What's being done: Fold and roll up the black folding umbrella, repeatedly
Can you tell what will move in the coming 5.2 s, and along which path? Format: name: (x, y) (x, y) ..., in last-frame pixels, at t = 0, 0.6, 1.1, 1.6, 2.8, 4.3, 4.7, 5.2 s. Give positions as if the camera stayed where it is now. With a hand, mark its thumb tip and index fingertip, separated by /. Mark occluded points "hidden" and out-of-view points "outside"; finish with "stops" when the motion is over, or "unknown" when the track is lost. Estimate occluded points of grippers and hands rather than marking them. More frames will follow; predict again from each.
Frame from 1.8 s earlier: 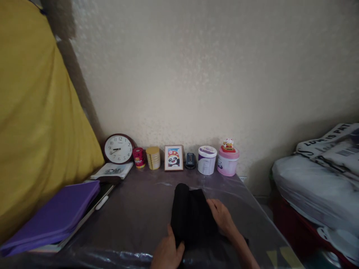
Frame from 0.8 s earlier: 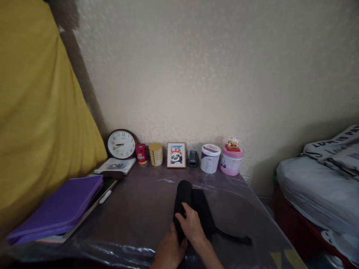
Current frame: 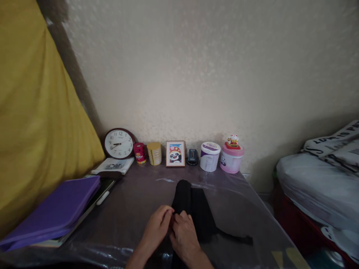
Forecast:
left hand: (171, 209)/(175, 212) (186, 196)/(189, 191) (175, 212)/(179, 206) (185, 239)/(176, 215) (185, 239)/(176, 219) (183, 243)/(172, 223) (184, 250)/(175, 226) (181, 248)/(172, 222)
right hand: (173, 229)/(168, 224) (174, 226)/(170, 231) (177, 230)/(172, 228) (211, 211)/(209, 201) (207, 209)/(206, 208) (174, 216)/(171, 208) (172, 217)/(167, 218) (181, 213)/(175, 210)

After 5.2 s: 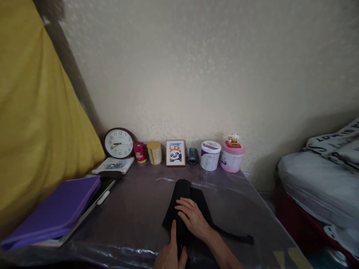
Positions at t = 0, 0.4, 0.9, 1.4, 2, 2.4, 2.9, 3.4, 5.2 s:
left hand: (181, 247)/(172, 222) (180, 248)/(171, 222) (180, 245)/(171, 222) (176, 238)/(168, 220) (178, 241)/(169, 222) (178, 243)/(169, 224) (180, 245)/(169, 224) (180, 248)/(170, 228) (179, 243)/(168, 220)
right hand: (180, 213)/(175, 209) (182, 187)/(178, 182) (183, 205)/(178, 201) (209, 208)/(207, 205) (190, 211)/(190, 204) (176, 214)/(177, 203) (174, 217)/(171, 210) (172, 225)/(169, 230) unknown

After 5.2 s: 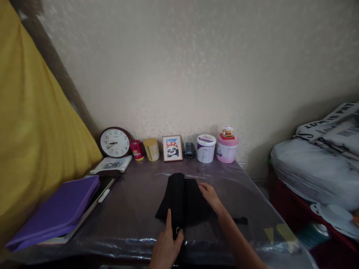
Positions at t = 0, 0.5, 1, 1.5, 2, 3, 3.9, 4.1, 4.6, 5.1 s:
left hand: (179, 228)/(168, 210) (180, 228)/(168, 210) (179, 229)/(168, 209) (180, 230)/(169, 211) (180, 229)/(167, 212) (178, 230)/(169, 212) (174, 221)/(166, 208) (173, 219)/(165, 208) (168, 218)/(162, 210) (171, 224)/(164, 209)

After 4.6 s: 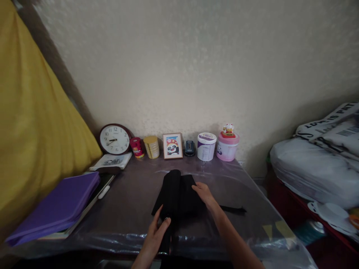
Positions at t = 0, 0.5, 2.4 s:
left hand: (169, 214)/(163, 207) (172, 220)/(164, 206) (175, 227)/(166, 208)
right hand: (192, 186)/(194, 190) (179, 181)/(180, 182) (172, 187)/(167, 182)

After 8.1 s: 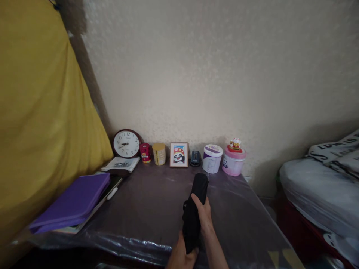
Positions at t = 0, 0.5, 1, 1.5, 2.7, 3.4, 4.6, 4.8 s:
left hand: (198, 248)/(192, 231) (196, 251)/(185, 228) unknown

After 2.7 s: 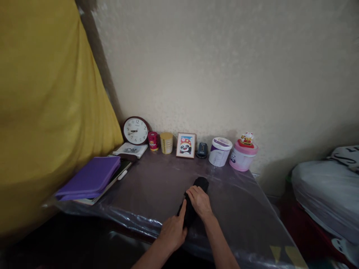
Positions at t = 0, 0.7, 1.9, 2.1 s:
left hand: (183, 229)/(183, 201) (182, 229)/(180, 197) (196, 214)/(189, 196) (196, 215)/(191, 198)

